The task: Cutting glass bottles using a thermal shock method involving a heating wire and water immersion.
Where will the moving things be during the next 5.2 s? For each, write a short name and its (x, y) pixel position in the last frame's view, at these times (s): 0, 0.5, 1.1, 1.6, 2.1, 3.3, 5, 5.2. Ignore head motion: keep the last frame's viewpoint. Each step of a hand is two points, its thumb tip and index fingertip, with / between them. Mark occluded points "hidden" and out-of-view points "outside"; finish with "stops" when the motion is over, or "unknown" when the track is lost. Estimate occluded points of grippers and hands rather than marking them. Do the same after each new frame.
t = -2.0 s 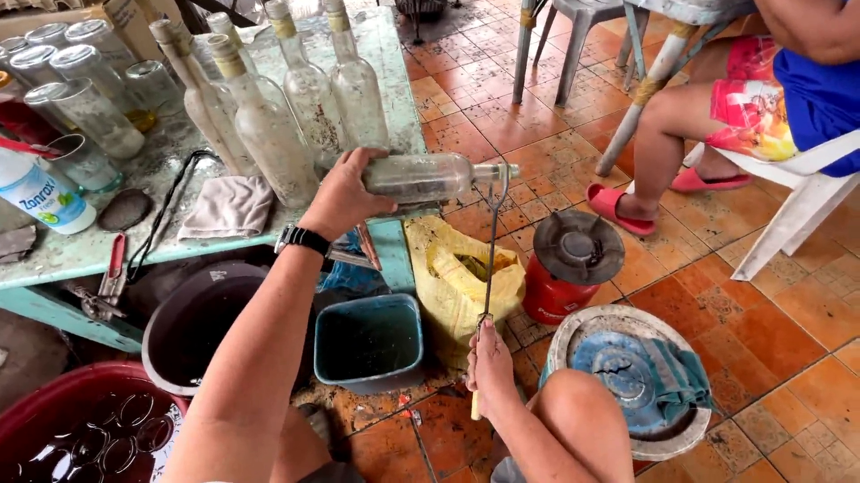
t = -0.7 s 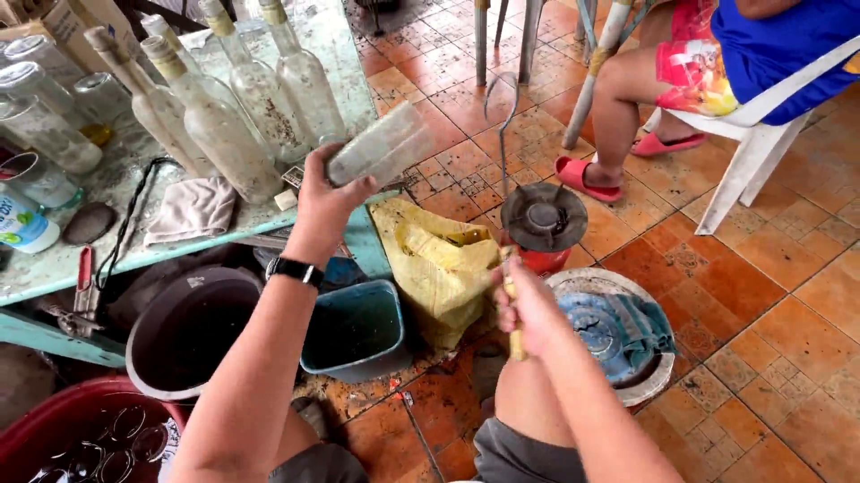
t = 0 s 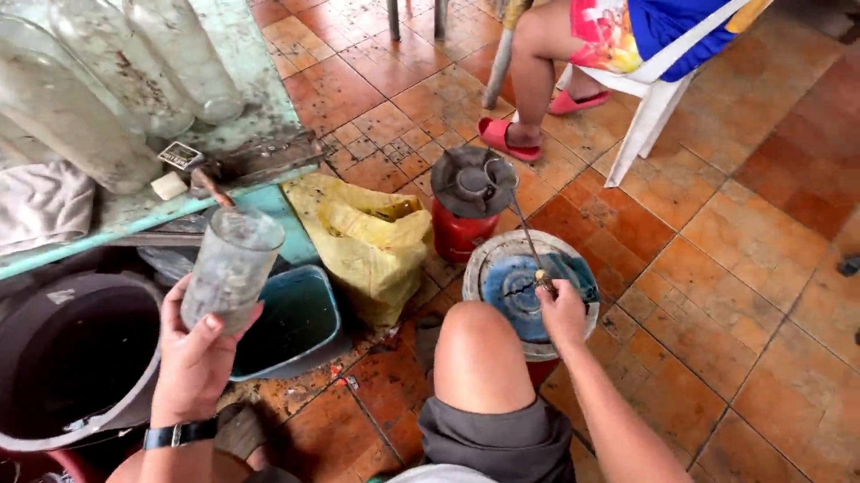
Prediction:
clear glass bottle body: (230, 272) (203, 278) (193, 282) (202, 278) (205, 278) (207, 279) outside outside
wire loop tool with wooden handle: (528, 239) (509, 234) (505, 238) (503, 241) (502, 238) (500, 241) hidden hidden
left hand: (214, 317)/(194, 279) (189, 329)/(174, 288) (178, 332)/(165, 292) (186, 326)/(173, 290) (187, 324)/(175, 291) (191, 324)/(180, 291) outside outside
right hand: (539, 286)/(548, 284) (519, 273)/(531, 267) (512, 276)/(525, 269) (508, 278)/(522, 270) (506, 276)/(521, 269) (499, 283)/(519, 271) (439, 282)/(438, 273) (442, 275)/(441, 267)

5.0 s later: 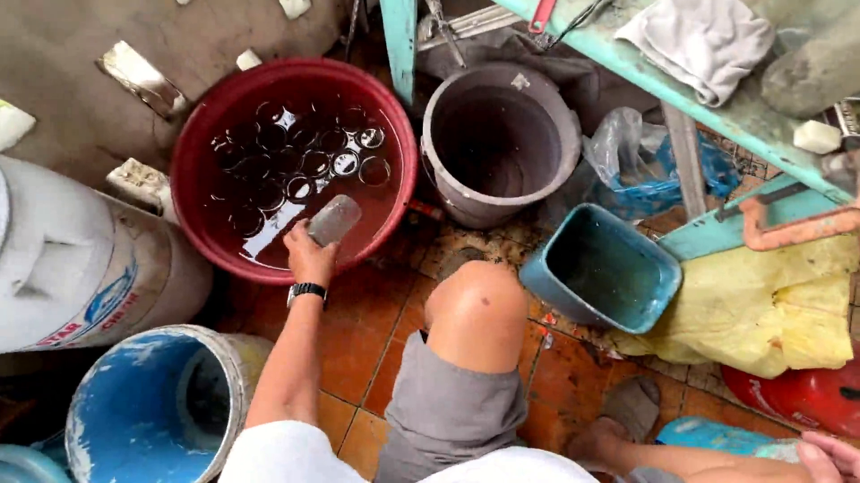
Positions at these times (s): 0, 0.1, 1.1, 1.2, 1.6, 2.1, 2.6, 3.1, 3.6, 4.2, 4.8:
yellow woven sack: (759, 306) (759, 306) (759, 306) (759, 306) (766, 316) (715, 305) (757, 321) (773, 325) (805, 334) stops
left hand: (336, 244)/(305, 222) (341, 239)/(310, 218) (333, 213)/(328, 189) (422, 210)/(420, 187) (616, 251)/(629, 218) (620, 259)/(635, 229) (629, 264)/(644, 228) (625, 264)/(639, 227) (627, 267)/(644, 229) (600, 251)/(600, 242) (623, 237)/(626, 234)
right hand: (801, 442)/(802, 431) (802, 435)/(804, 426) (628, 390)/(631, 392) (627, 384)/(625, 384) outside (820, 365)/(818, 363) (859, 397)/outside (841, 354)/outside (793, 379)/(800, 352) (620, 382)/(604, 374) (630, 381)/(604, 380)

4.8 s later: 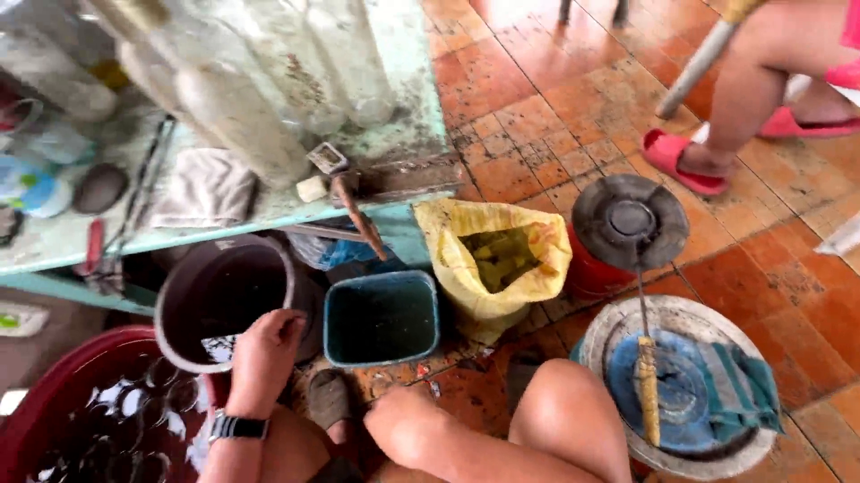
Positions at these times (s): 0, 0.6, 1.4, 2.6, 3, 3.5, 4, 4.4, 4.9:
dusty glass bottle with cream neck label: (231, 110) (231, 110) (209, 89) (441, 152) stops
left hand: (297, 325)/(302, 319) (261, 259)/(244, 250) (269, 112)/(182, 94) (436, 190)/(444, 118) (463, 201)/(463, 92) (373, 311)/(364, 295) (456, 308)/(473, 283) (461, 303)/(461, 307) (468, 306)/(472, 306)
right hand: (388, 422)/(384, 433) (389, 436)/(394, 423) (388, 434)/(400, 419) (396, 436)/(401, 420) (401, 428)/(410, 413) (464, 340)/(465, 324) (518, 305)/(522, 309) (498, 312)/(502, 320) (508, 262)/(507, 265)

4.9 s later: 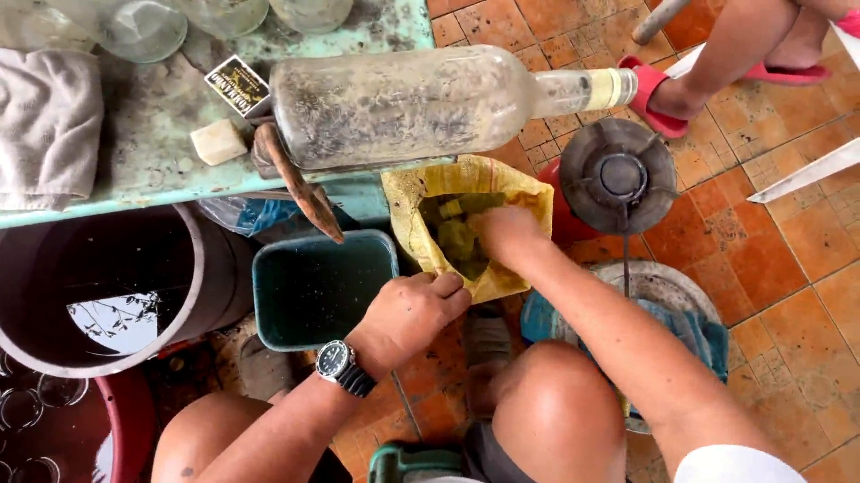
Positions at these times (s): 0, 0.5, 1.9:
yellow woven sack: (464, 228) (462, 228) (407, 264)
blue and clear plastic bag: (253, 215) (253, 215) (271, 200)
left hand: (451, 301)/(456, 302) (450, 300)/(457, 301) (258, 251)/(268, 246)
right hand: (489, 231)/(485, 233) (482, 229)/(473, 229) (399, 333)/(411, 344)

